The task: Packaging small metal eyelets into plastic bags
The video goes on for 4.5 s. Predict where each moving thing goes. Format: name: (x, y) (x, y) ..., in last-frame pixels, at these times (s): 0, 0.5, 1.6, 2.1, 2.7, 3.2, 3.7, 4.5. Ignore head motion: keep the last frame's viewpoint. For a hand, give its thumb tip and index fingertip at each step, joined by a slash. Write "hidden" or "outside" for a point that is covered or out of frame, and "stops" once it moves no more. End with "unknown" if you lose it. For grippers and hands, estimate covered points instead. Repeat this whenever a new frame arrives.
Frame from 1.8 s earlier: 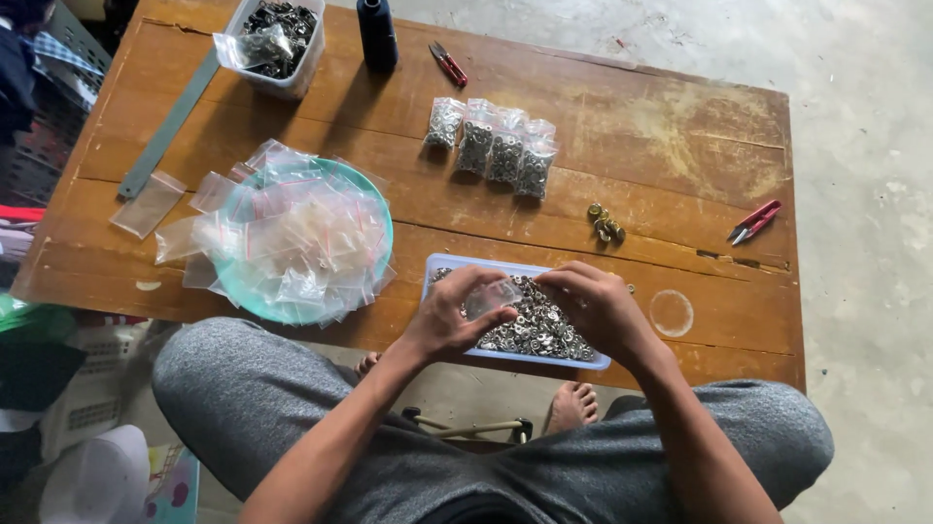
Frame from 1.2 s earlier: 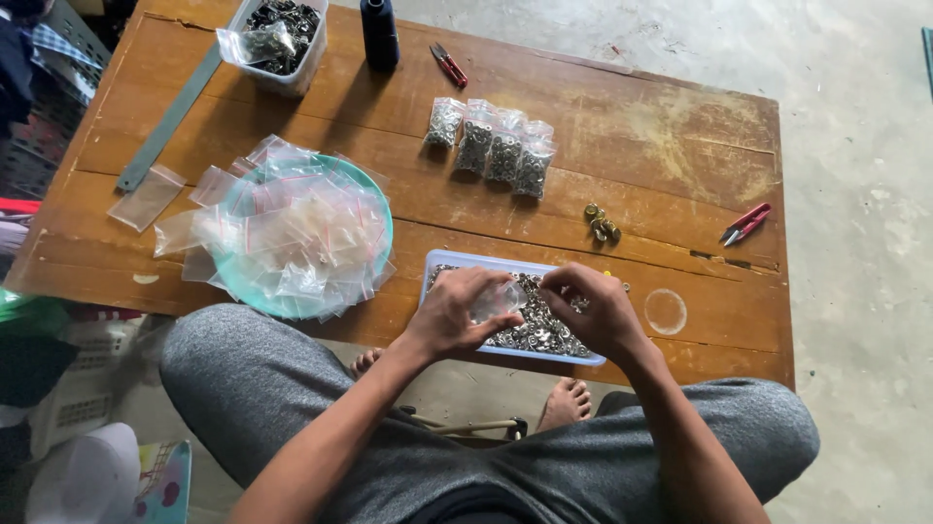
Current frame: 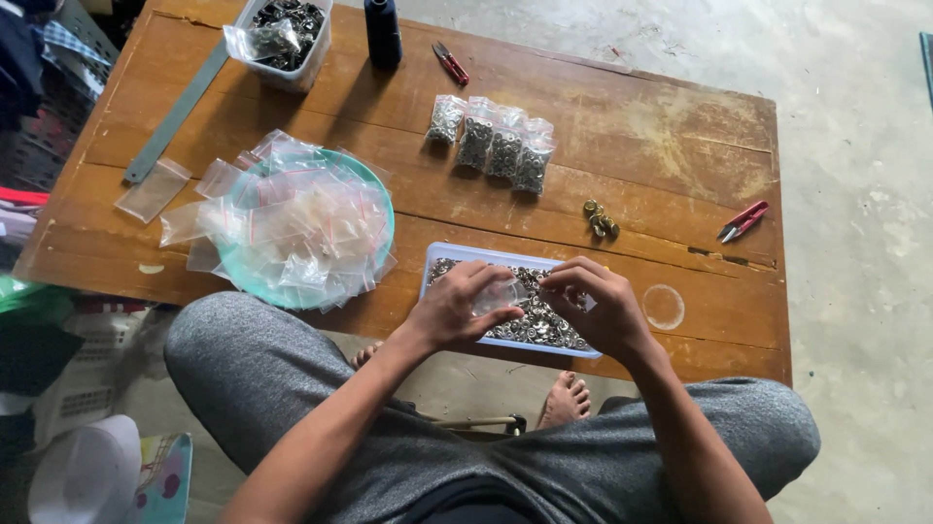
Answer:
right hand: (545, 295)/(542, 289) (543, 296)/(532, 290) (534, 303)/(534, 283) (532, 292)/(525, 288) (541, 313)/(543, 305) (539, 293)/(525, 282) (556, 312)/(552, 303) (554, 285)/(545, 275)

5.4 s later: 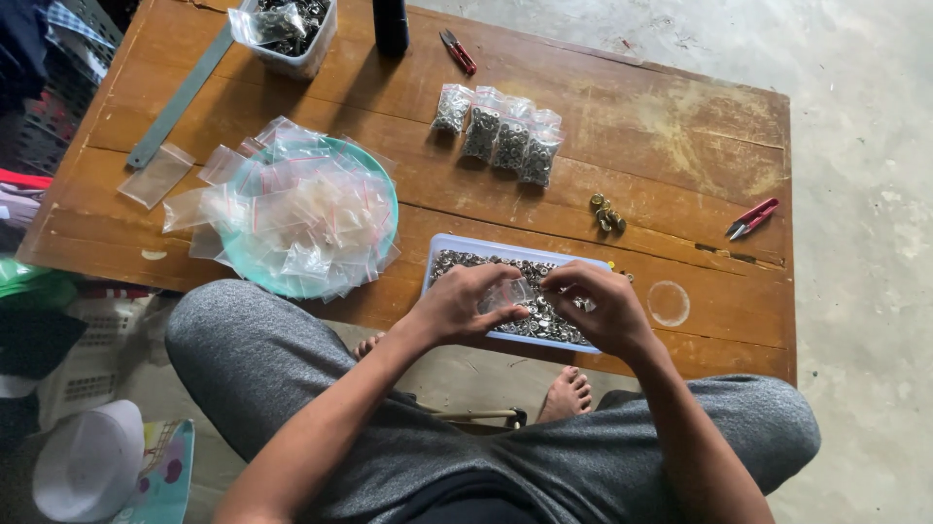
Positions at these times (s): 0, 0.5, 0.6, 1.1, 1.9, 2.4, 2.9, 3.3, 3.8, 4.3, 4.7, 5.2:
small clear zip bag: (504, 294) (505, 299) (505, 299) (501, 299) (497, 281) (501, 291) (505, 294) (497, 282) (481, 258) (483, 268) (497, 278) (517, 295)
left hand: (519, 313)/(523, 278) (520, 316)/(526, 279) (519, 316)/(525, 280) (518, 317)/(526, 278) (518, 299)/(515, 264) (522, 310)/(517, 275) (523, 313)/(519, 276) (519, 298)/(510, 264) (505, 272)/(485, 232) (512, 282)/(488, 248) (521, 296)/(501, 259) (536, 318)/(527, 276)
right hand: (550, 297)/(541, 286) (534, 295)/(529, 290) (535, 293)/(531, 287) (532, 295)/(523, 286) (550, 298)/(549, 288) (552, 298)/(547, 282) (542, 287)/(536, 274) (542, 260)/(535, 251) (530, 306)/(520, 296) (546, 303)/(540, 303) (552, 293)/(542, 286) (543, 293)/(534, 285)

